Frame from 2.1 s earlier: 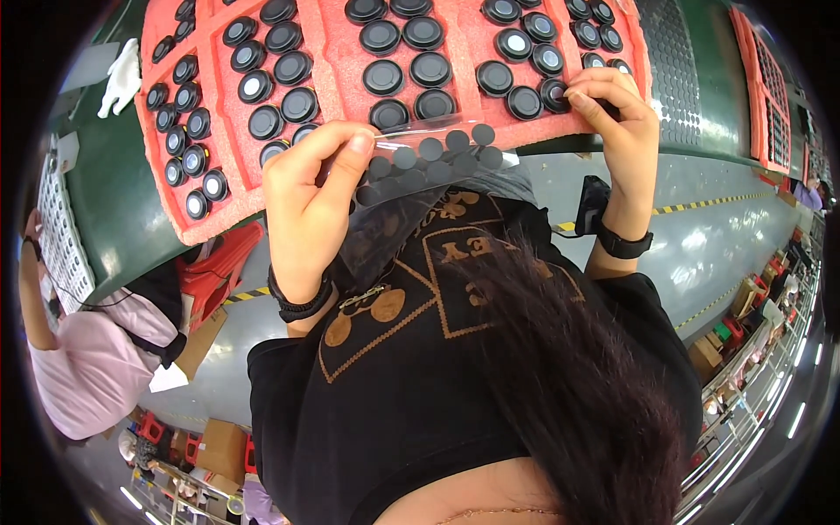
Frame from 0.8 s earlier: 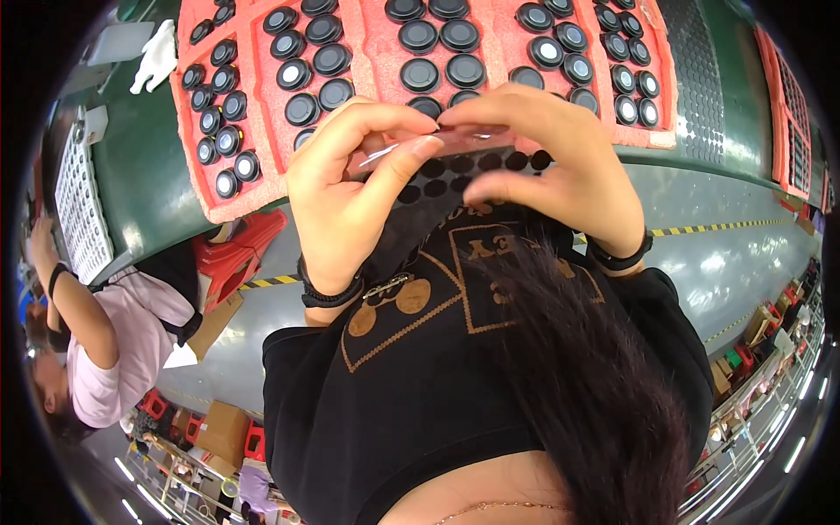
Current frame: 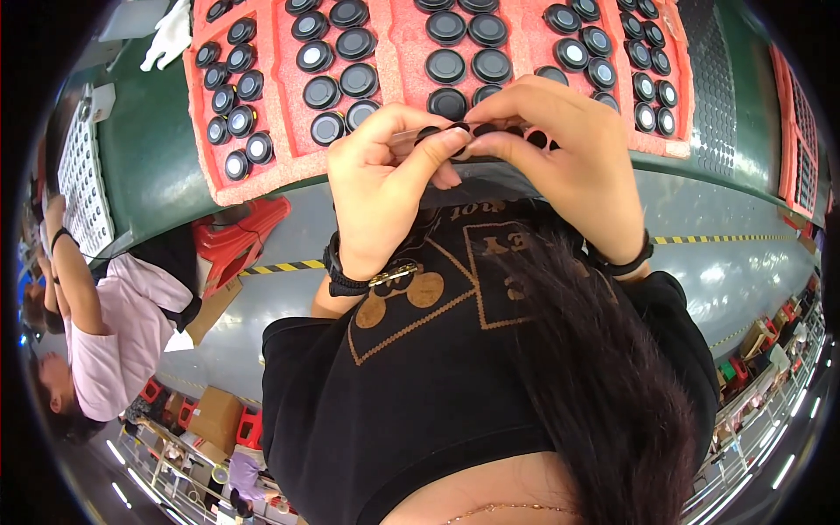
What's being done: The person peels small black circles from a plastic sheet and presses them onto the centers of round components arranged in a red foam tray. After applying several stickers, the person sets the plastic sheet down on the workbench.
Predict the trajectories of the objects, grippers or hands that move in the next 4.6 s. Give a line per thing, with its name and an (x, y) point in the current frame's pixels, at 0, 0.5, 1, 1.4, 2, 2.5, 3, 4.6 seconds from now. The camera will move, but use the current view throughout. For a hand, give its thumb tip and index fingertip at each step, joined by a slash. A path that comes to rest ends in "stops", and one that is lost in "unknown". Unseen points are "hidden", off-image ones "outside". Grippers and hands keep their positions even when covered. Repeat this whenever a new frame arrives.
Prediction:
clear plastic sheet with black circles: (472, 139) (466, 133) (477, 132) (482, 135) (509, 163) (510, 163) (513, 164) (516, 167)
small black round sticker: hidden hidden hidden (478, 88) (617, 77) (608, 77) stops
small black round sticker: hidden (442, 100) (435, 69) hidden hidden hidden hidden (574, 60)
left hand: (453, 136)/(452, 124) (420, 118)/(436, 113) (427, 119)/(444, 117) (430, 124)/(446, 123) (432, 123)/(451, 121) stops
right hand: (489, 139)/(487, 112) (487, 124)/(486, 120) (469, 120)/(454, 74) (466, 118)/(485, 83) (629, 74)/(668, 61) (620, 79)/(656, 64) (610, 74)/(639, 55) (583, 51)/(598, 28)

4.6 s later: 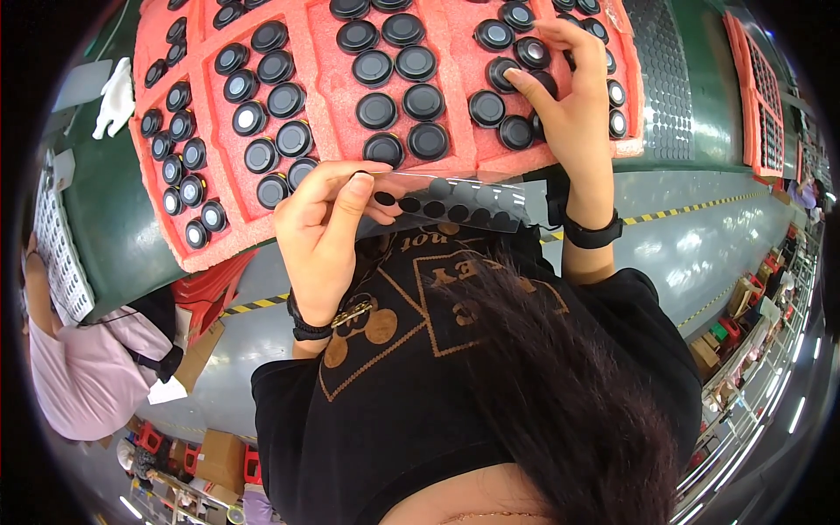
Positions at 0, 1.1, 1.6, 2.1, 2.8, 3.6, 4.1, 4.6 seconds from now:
clear plastic sheet with black circles: (449, 202) (408, 171) (400, 172) (400, 169) (403, 168) (409, 172) (424, 175) hidden
left hand: (364, 175)/(380, 165) (382, 181)/(385, 165) (362, 179)/(368, 171) unknown
right hand: (512, 62)/(525, 34) (473, 142)/(456, 125) (478, 146)/(484, 132) (486, 139)/(489, 130) (491, 142)/(491, 125) (467, 156)/(449, 108) (533, 127)/(541, 80) (607, 121)/(623, 83)

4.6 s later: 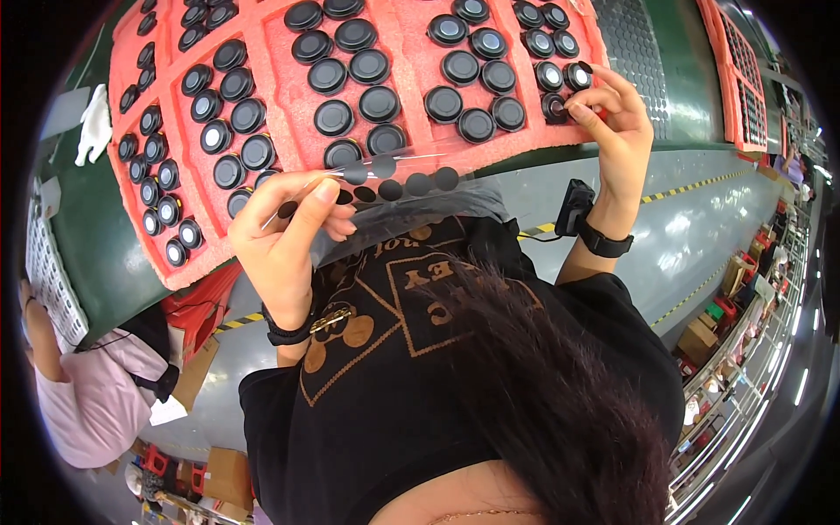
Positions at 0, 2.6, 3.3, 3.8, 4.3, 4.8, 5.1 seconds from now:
clear plastic sheet with black circles: hidden (382, 181) (371, 170) (365, 176) stops
right hand: (574, 106)/(589, 67) (566, 67)/(596, 59) (407, 152)/(396, 136) (406, 159)/(397, 155) (384, 153)/(354, 115) (382, 158)/(344, 116) (382, 157)/(355, 118)

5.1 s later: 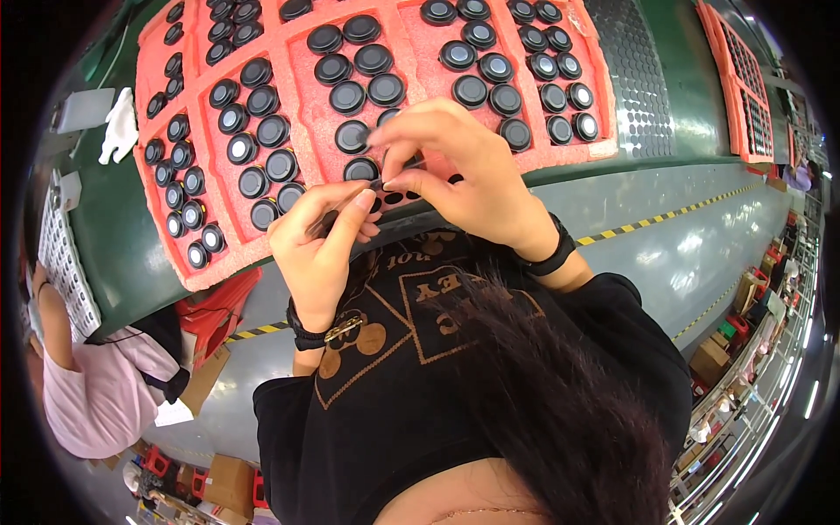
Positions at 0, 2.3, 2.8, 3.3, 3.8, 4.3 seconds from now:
clear plastic sheet with black circles: (383, 192) hidden hidden hidden (400, 185) (367, 195)
right hand: (399, 176)/(375, 139) (598, 95)/(595, 93) (591, 98)/(590, 94) (592, 93)/(602, 78) (509, 114)/(513, 90) (396, 189)/(377, 166)

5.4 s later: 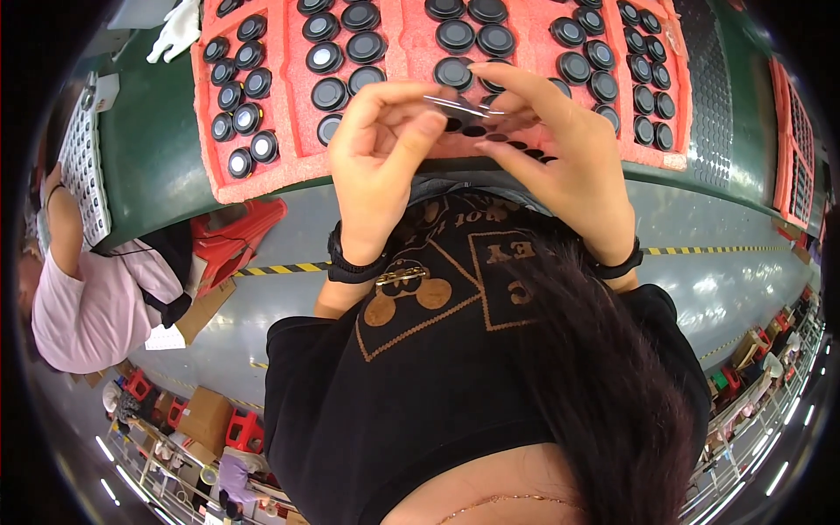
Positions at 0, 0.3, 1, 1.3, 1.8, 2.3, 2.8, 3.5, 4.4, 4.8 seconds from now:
clear plastic sheet with black circles: (467, 121) (465, 139) (485, 139) (480, 138) (483, 131) (475, 133) (524, 173) stops
small black round sticker: hidden hidden hidden hidden hidden hidden hidden (679, 38) (654, 26) (651, 28)
small black round sticker: hidden hidden hidden hidden hidden hidden (688, 65) (677, 12) hidden hidden
small black round sticker: hidden hidden hidden hidden hidden hidden (723, 74) outside outside hidden
left hand: (437, 106)/(440, 97) (459, 137)/(451, 119) (462, 132)/(464, 128) (452, 125)/(454, 128) (452, 120)/(455, 125) (435, 123)/(446, 128) (435, 123)/(446, 130) (441, 129)/(449, 131) stops
right hand: (498, 148)/(481, 79) (497, 150)/(471, 93) (508, 136)/(490, 100) (505, 132)/(501, 100) (508, 116)/(578, 72) (474, 130)/(495, 59) (686, 103)/(724, 81) (692, 41)/(697, 3) (662, 28)/outside (656, 31)/outside

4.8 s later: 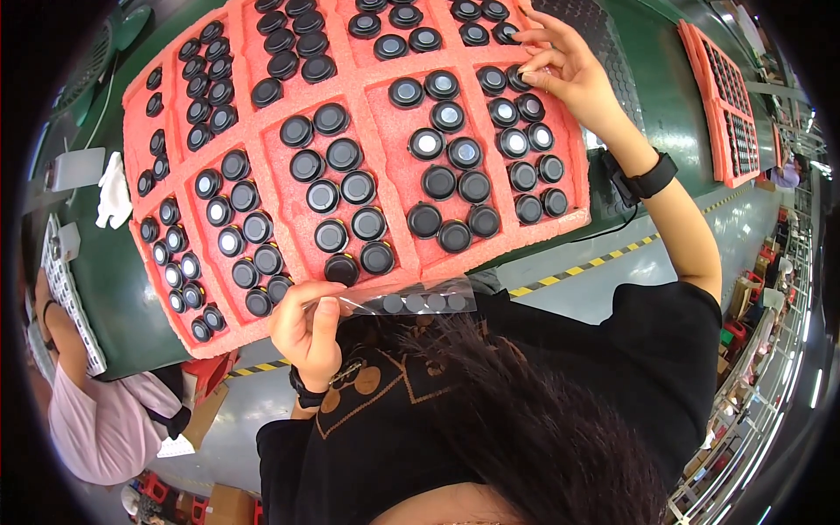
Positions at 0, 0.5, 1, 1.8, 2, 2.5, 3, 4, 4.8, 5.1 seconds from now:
right hand: (527, 76)/(532, 15) (537, 52)/outside (508, 68)/(499, 27) (506, 73)/(501, 35) (498, 75)/(490, 33) (519, 96)/(515, 101) (519, 108)/(518, 109) (510, 91)/(522, 64) (524, 71)/(530, 46) (545, 88)/(534, 58)

